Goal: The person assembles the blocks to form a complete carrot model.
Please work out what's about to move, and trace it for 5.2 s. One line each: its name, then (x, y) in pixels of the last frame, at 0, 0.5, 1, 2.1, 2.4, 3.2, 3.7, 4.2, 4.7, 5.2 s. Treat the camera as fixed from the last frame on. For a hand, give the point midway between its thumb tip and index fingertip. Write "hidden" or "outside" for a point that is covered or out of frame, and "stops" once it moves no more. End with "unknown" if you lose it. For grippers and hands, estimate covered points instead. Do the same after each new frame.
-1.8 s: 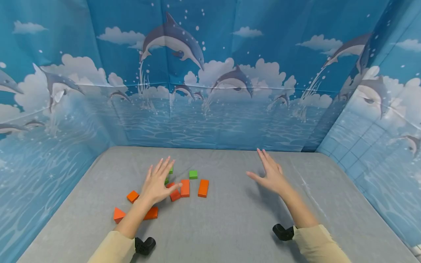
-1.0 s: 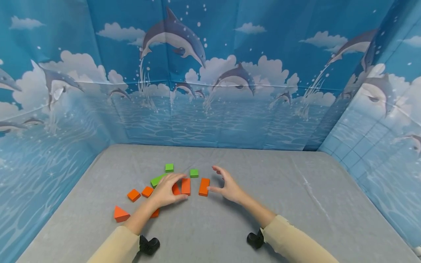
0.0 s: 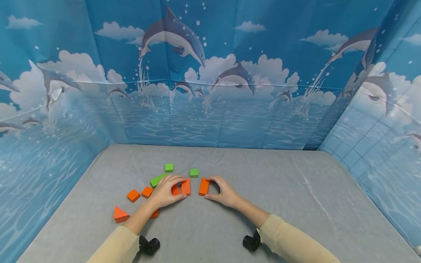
orange rectangular block: (205, 186) (215, 183) (242, 189) (248, 193) stops
red-orange rectangular block: (186, 186) (186, 186) (186, 186) (191, 188) (209, 188) (237, 192) stops
right hand: (212, 188) (224, 184) (251, 189) (257, 193) stops

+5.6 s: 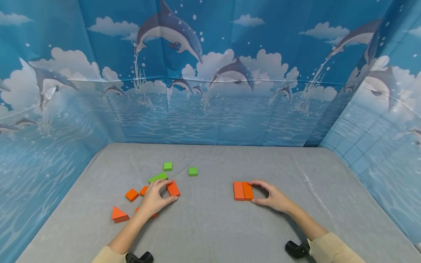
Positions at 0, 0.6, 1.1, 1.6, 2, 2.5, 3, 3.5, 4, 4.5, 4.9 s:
red-orange rectangular block: (173, 189) (180, 187) (210, 187) (226, 191) (230, 191) stops
left hand: (181, 189) (188, 188) (218, 187) (234, 192) (238, 191) (238, 192) (233, 188) (190, 182) (153, 189) stops

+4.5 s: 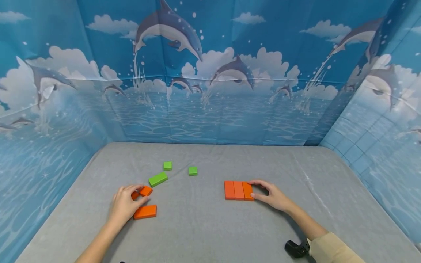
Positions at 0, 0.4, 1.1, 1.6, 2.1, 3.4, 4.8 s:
small orange square block: (146, 191) (146, 190) (195, 181) (239, 197) (246, 203) stops
left hand: (153, 192) (152, 191) (202, 183) (244, 197) (253, 203) (251, 203) (139, 192)

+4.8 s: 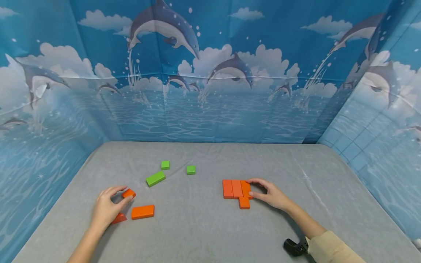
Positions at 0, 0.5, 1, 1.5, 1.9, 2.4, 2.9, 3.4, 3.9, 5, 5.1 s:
small orange square block: (129, 194) (129, 194) (139, 186) (198, 179) (230, 198) (235, 204) stops
left hand: (136, 193) (135, 196) (145, 188) (204, 182) (236, 198) (242, 205) (241, 204) (241, 204) (241, 204) (147, 211) (145, 212)

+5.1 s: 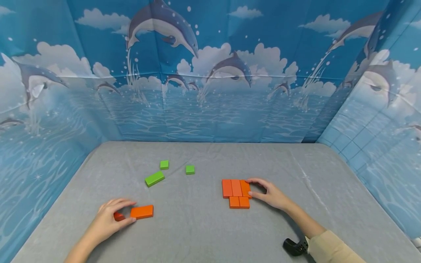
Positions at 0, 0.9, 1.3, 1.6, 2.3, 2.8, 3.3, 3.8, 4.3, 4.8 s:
orange rectangular block: (142, 212) (162, 201) (207, 196) (235, 208) (243, 214) stops
left hand: (144, 212) (163, 203) (209, 199) (235, 208) (244, 215) (243, 213) (242, 213) (243, 213) (242, 211) (176, 197)

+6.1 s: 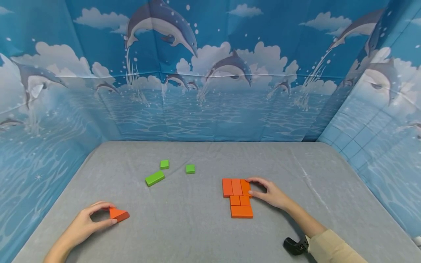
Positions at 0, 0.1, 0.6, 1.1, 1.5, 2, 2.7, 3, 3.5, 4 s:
orange triangular block: (118, 214) (122, 211) (168, 195) (217, 201) (239, 217) (244, 224) (245, 217) stops
left hand: (123, 212) (127, 210) (173, 196) (224, 202) (247, 219) (253, 227) (253, 221) stops

